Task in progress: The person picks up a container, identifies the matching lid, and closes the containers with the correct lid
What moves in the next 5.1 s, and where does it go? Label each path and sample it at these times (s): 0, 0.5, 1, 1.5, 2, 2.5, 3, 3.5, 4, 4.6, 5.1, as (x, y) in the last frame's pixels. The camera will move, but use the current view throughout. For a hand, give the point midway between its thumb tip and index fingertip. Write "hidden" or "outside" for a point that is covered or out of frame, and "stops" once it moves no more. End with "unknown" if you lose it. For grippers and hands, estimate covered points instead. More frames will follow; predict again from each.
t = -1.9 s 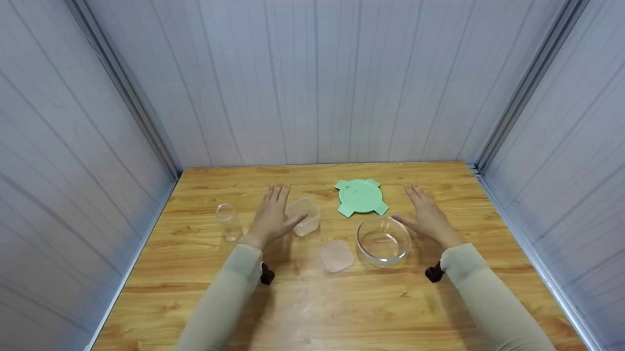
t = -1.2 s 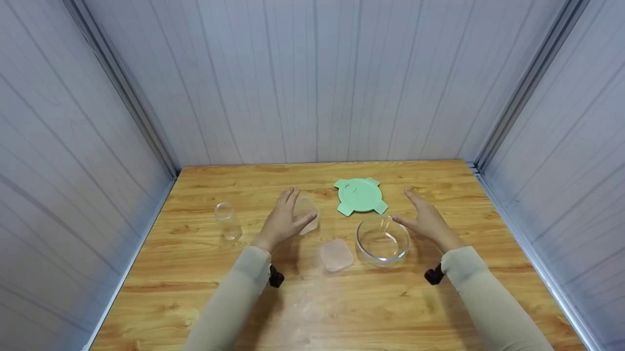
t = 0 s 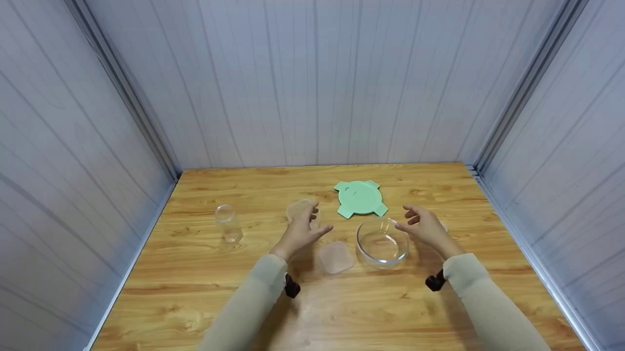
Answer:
left hand: (322, 211) (328, 211) (335, 216) (344, 224) (350, 229) (355, 233) (357, 235) stops
right hand: (396, 213) (395, 216) (397, 220) (397, 223) (397, 227) (396, 229) stops

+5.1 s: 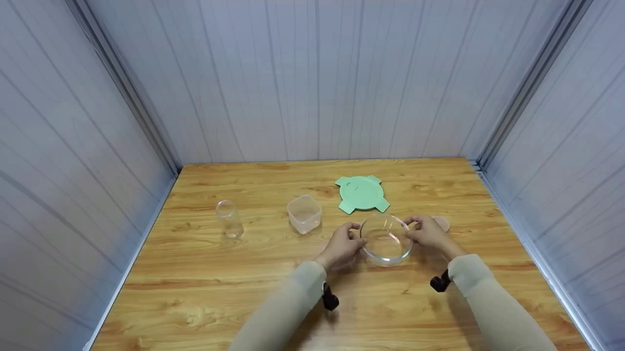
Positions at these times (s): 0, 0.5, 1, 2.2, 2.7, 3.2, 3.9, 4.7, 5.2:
round clear glass bowl: (386, 240) (386, 246) (384, 252) (378, 258) stops
left hand: (361, 232) (361, 237) (358, 241) stops
right hand: (400, 228) (403, 236) (403, 243) (398, 249) (389, 236) (389, 236) (389, 237) (386, 229) (384, 210)

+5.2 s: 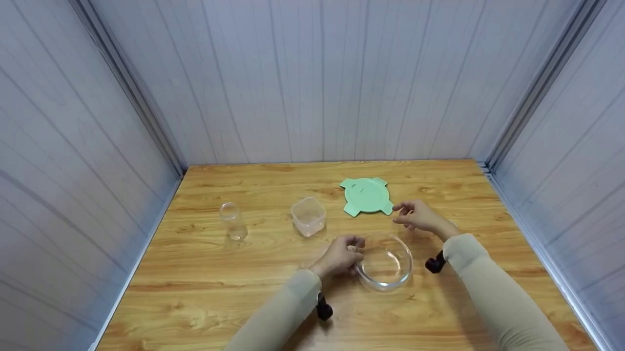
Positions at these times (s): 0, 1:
right hand: (390, 214) (390, 191)

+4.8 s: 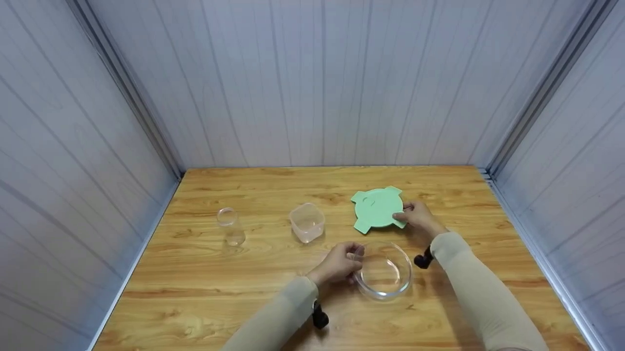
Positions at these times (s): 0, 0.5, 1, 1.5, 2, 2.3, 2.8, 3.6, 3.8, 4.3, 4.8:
green lid with four tabs: (379, 208) (379, 209) (380, 209) (382, 207) (384, 206) (385, 208) (383, 211) (377, 226) (375, 229) (374, 234) (376, 239)
left hand: (359, 257) (359, 258) (362, 254) (358, 244) (355, 236) (353, 230) (349, 220) (341, 210) (341, 212) (341, 218) (344, 227)
right hand: (392, 210) (395, 210) (395, 208) (397, 208) (400, 208) (402, 209) (401, 212) (396, 221) (394, 224) (394, 227) (393, 230)

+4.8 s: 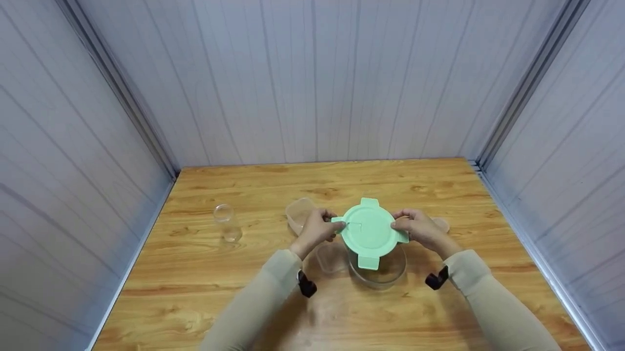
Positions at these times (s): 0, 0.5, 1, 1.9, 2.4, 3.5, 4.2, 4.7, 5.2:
green lid with four tabs: (370, 231) (373, 238) (377, 248) (379, 255) stops
left hand: (338, 220) (342, 228) (349, 237) (353, 245) (353, 244) (358, 240) (367, 236) stops
right hand: (386, 221) (387, 226) (390, 236) (393, 242) stops

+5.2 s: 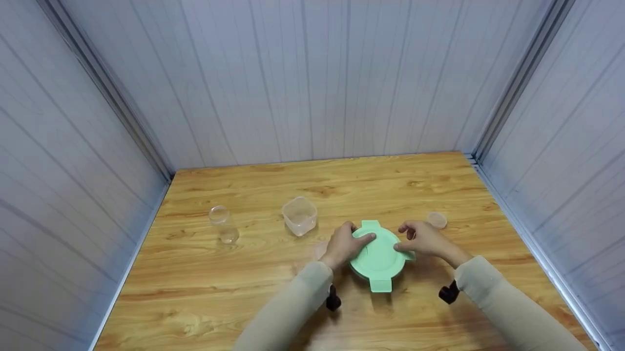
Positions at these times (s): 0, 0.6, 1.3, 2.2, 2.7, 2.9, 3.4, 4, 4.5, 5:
right hand: (393, 238) (395, 249) (392, 248) (392, 248) (391, 248) (392, 248) (390, 247) (384, 235) stops

